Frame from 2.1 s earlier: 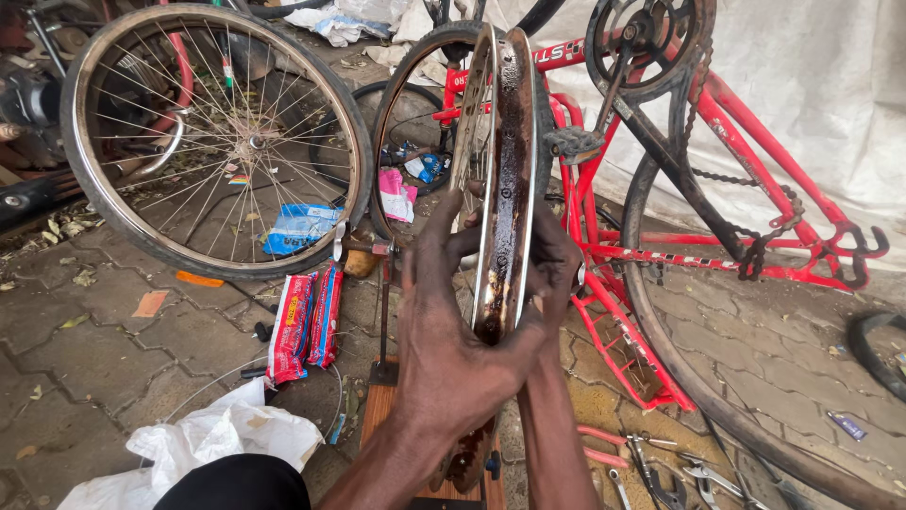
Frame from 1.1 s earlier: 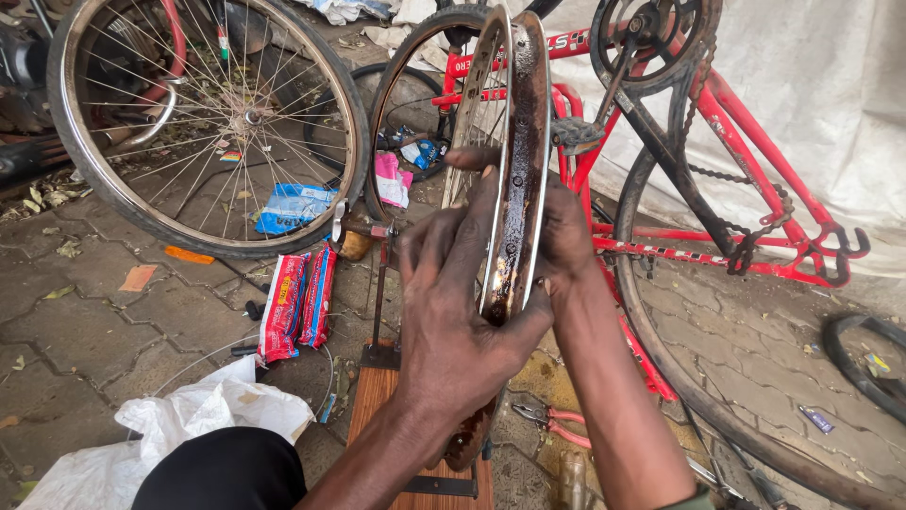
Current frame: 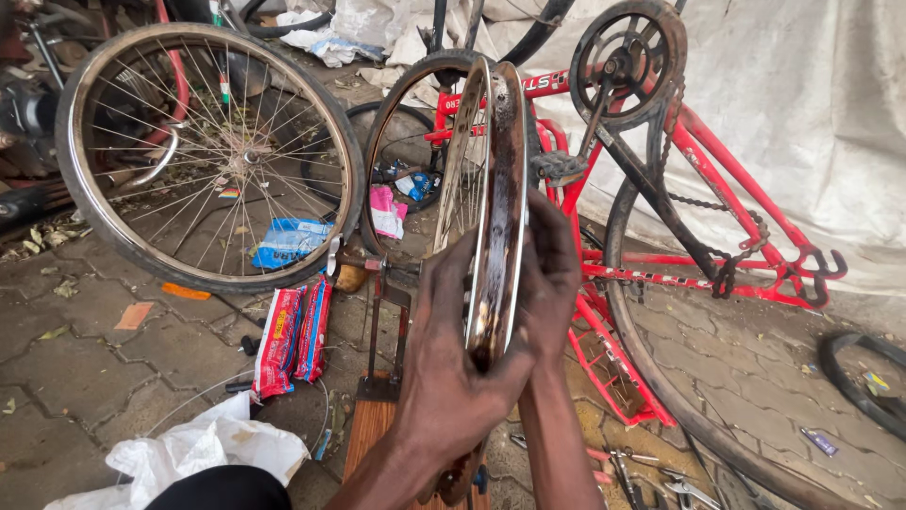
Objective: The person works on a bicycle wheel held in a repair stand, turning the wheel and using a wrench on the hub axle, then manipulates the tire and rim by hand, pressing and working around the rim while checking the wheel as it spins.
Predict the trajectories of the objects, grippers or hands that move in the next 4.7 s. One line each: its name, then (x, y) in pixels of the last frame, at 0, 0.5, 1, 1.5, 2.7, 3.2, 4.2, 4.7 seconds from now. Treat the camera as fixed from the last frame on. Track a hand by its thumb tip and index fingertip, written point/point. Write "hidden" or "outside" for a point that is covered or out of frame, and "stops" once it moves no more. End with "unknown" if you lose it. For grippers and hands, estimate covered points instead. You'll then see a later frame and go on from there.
left hand: (516, 336)/(478, 228) (514, 358)/(468, 249) (513, 363)/(462, 242) (518, 352)/(497, 268) (520, 342)/(454, 244) (526, 346)/(464, 253) (458, 369)/(472, 407) (456, 369)/(469, 403)
right hand: (521, 243)/(533, 211) (485, 253)/(486, 218) (500, 264)/(481, 241) (521, 195)/(503, 215) (463, 209)/(508, 223) (497, 261)/(506, 219) (521, 233)/(499, 199) (519, 248)/(474, 230)

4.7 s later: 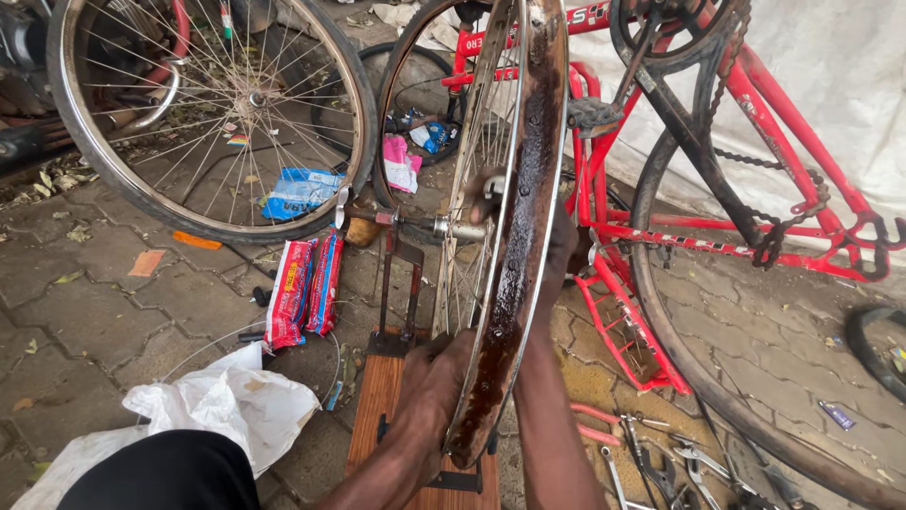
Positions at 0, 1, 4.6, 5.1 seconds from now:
rusty bicycle wheel without tire: (503, 229) (505, 248) (492, 261) (500, 241)
left hand: (470, 332)/(483, 367) (477, 265)/(514, 306) (422, 233)/(422, 221) (415, 224)/(423, 218)
right hand: (547, 204)/(497, 183) (545, 211)/(551, 193) (534, 256)/(536, 242) (525, 241)/(517, 225)

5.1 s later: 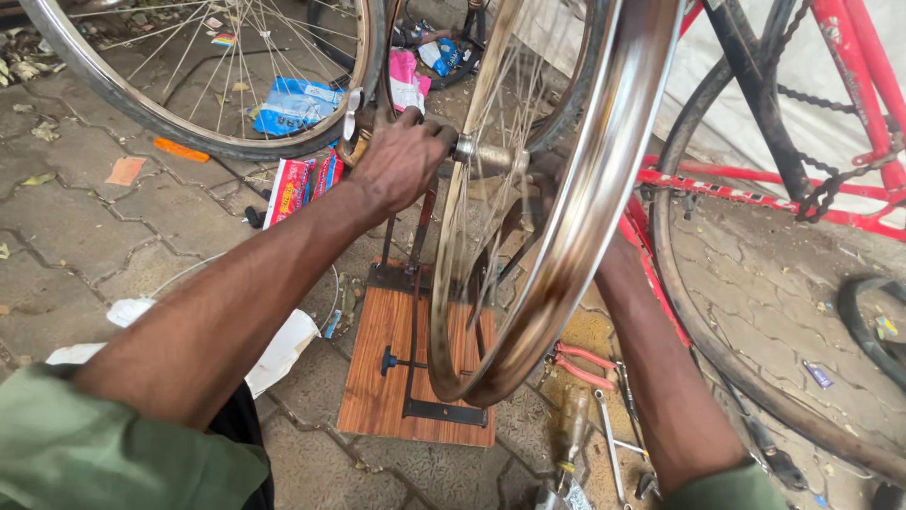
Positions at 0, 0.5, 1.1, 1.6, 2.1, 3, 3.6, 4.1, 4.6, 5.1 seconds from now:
left hand: (430, 145)/(439, 139) (452, 134)/(443, 92) (390, 79)/(369, 84) (396, 85)/(387, 87) (386, 104)/(355, 112) (463, 142)/(453, 122) (468, 190)/(462, 109) (461, 194)/(470, 95) (458, 194)/(473, 98) (457, 193)/(470, 106)
right hand: (550, 175)/(542, 157) (576, 207)/(585, 199) (614, 249)/(611, 253) (628, 142)/(616, 132) (594, 148)/(620, 131) (617, 186)/(630, 162) (614, 186)/(633, 162) (610, 196)/(633, 171) (638, 134)/(692, 117) (639, 172)/(697, 158)

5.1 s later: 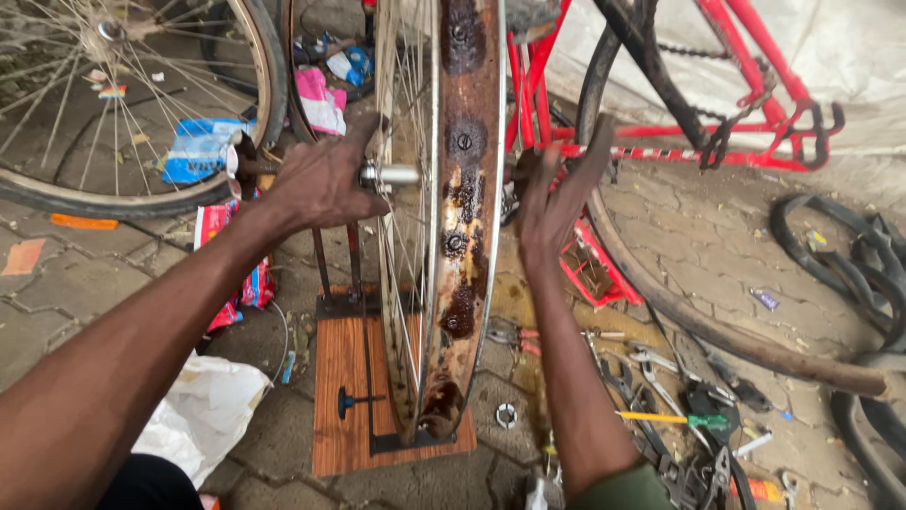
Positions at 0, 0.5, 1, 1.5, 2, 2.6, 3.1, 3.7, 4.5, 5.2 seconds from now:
rusty bicycle wheel without tire: (439, 177) (445, 177) (443, 175) (448, 178) (462, 172) (433, 183) (406, 137) (376, 100) (353, 44) (378, 35)
left hand: (376, 212)/(371, 121) (389, 202)/(378, 124) (390, 202)/(376, 122) (389, 205)/(373, 123) (410, 209)/(377, 124) (357, 176)/(342, 127) (351, 198)/(332, 149) (345, 204)/(340, 152) (339, 199)/(348, 168) (344, 185)/(344, 145)
right hand: (546, 156)/(600, 130) (514, 217)/(561, 187) (494, 262)/(518, 227) (490, 270)/(506, 247) (628, 202)/(615, 96) (451, 136)/(459, 59) (417, 20)/(449, 16) outside (386, 14)/outside (451, 189)/(460, 170)

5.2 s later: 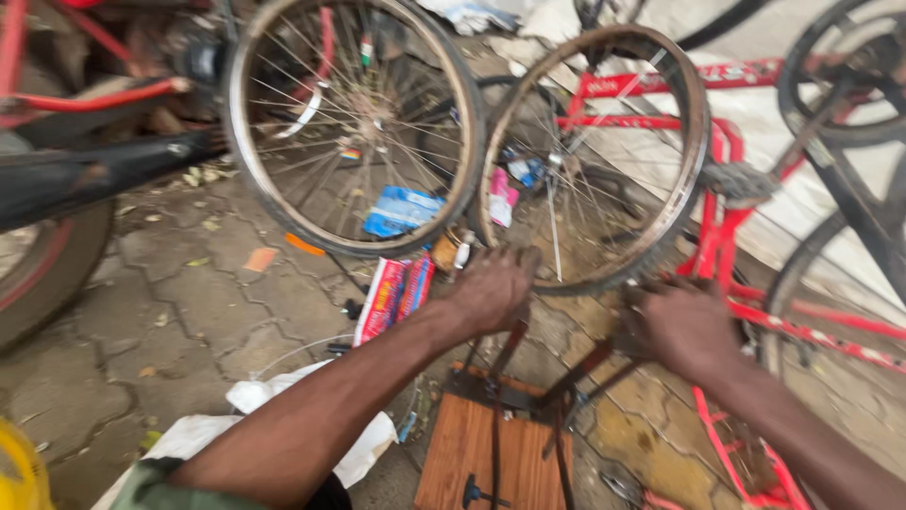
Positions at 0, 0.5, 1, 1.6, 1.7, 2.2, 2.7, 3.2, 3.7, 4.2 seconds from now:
chrome-rimmed spoked bicycle wheel: (357, 120) (357, 120) (359, 172) (359, 161) (359, 144) (324, 76) hidden hidden (731, 213) (838, 334)
left hand: (524, 287)/(536, 254) (362, 177)/(322, 137) (300, 180)/(273, 186) (307, 142)/(286, 149) (315, 125)/(296, 128) (287, 25)/(252, 8) outside unknown
right hand: (622, 320)/(634, 304) (639, 323)/(649, 324) (687, 360)/(689, 356) (668, 352)/(672, 351) (665, 351)/(667, 346) (621, 314)/(635, 312) (605, 130)/(646, 77) (631, 155)/(679, 102) (892, 68)/(853, 44) (821, 202)/(794, 191)

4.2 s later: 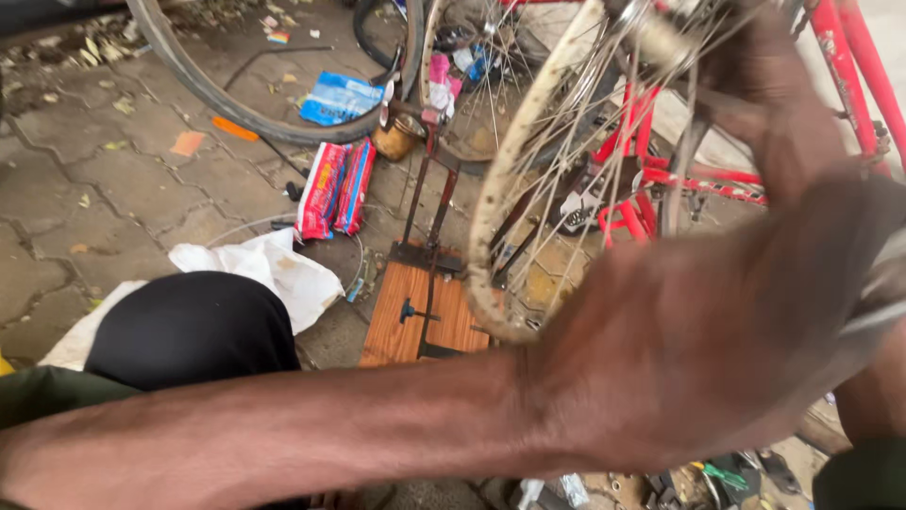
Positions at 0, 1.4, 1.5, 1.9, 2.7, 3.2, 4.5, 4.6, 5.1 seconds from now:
chrome-rimmed spoked bicycle wheel: (672, 99) (606, 163) (604, 167) (554, 180) (548, 174) (558, 179) (547, 171) stops
left hand: (833, 317)/(823, 262) (451, 102)/(416, 94) (441, 112)/(417, 97) (435, 127)/(416, 106) (431, 57)/(419, 45) (378, 15)/(373, 54) (377, 10)/(374, 44) (398, 20)/(385, 47) (373, 9)/(367, 41)
right hand: (694, 17)/(675, 9) (559, 91)/(539, 135) (554, 93)/(538, 142) (505, 134)/(528, 159) (528, 124)/(546, 147) (513, 111)/(540, 155) (510, 106)/(528, 148) stops

